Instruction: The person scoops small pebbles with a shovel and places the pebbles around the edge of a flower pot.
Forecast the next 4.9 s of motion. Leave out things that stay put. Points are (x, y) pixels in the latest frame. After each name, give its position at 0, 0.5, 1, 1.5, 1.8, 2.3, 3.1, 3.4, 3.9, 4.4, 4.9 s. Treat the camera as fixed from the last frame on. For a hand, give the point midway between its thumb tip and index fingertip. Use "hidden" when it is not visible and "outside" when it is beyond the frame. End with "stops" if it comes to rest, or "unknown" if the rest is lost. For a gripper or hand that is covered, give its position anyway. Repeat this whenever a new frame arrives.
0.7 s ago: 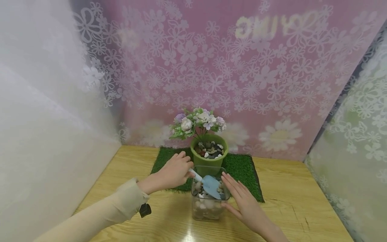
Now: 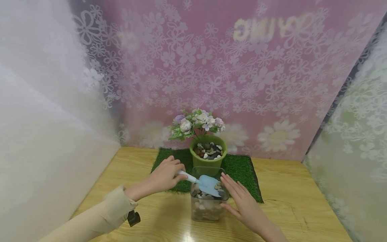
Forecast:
light blue toy shovel: (202, 183) (192, 174) (196, 158) (201, 145) (204, 141) (207, 141) (211, 142) (209, 136) (199, 146) (197, 163) (198, 175)
scoop of brown and gray pebbles: (220, 188) (211, 176) (213, 158) (216, 144) (215, 143) hidden hidden hidden hidden hidden hidden
left hand: (191, 176) (180, 170) (185, 157) (193, 145) (198, 141) (207, 139) (208, 141) (206, 138) (188, 144) (187, 154) (201, 163)

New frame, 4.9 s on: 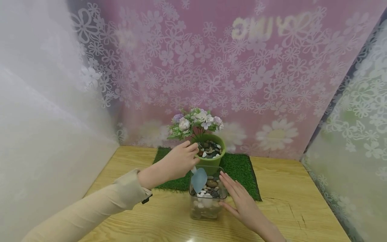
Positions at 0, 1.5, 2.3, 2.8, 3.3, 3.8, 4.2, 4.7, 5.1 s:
light blue toy shovel: (197, 174) (202, 177) (203, 180) (202, 182) (190, 170) (185, 147) (187, 145) (191, 142) (189, 140)
scoop of white pebbles: (204, 195) (218, 190) (219, 190) (220, 190) (209, 174) (201, 150) (201, 152) (206, 155) (206, 155)
left hand: (199, 162) (197, 167) (195, 172) (191, 174) (180, 165) (175, 145) (182, 141) (187, 138) (181, 138)

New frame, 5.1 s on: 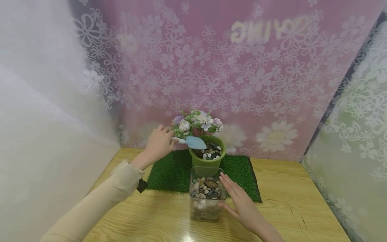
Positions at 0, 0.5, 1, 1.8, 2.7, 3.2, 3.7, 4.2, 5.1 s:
light blue toy shovel: (189, 141) (184, 142) (175, 146) (154, 168) (152, 185) (150, 188) stops
left hand: (181, 139) (176, 142) (168, 147) (150, 175) (153, 198) (154, 191) (164, 165) (182, 145) (194, 148)
right hand: (223, 190) (223, 190) (223, 190) (223, 189) (223, 189) (223, 190) (240, 170) (241, 145) (228, 146)

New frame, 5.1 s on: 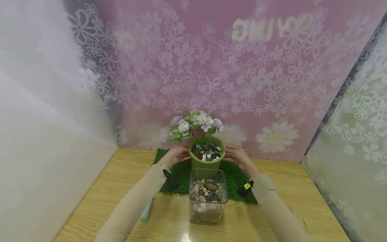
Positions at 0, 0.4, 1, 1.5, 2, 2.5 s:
green pot with flowers: (207, 152) (207, 151) (219, 148) (238, 152) (242, 156) (242, 156)
left hand: (194, 148) (193, 147) (206, 143) (222, 145) (226, 148) (228, 146)
right hand: (228, 147) (228, 147) (242, 145) (262, 147) (265, 150) (265, 151)

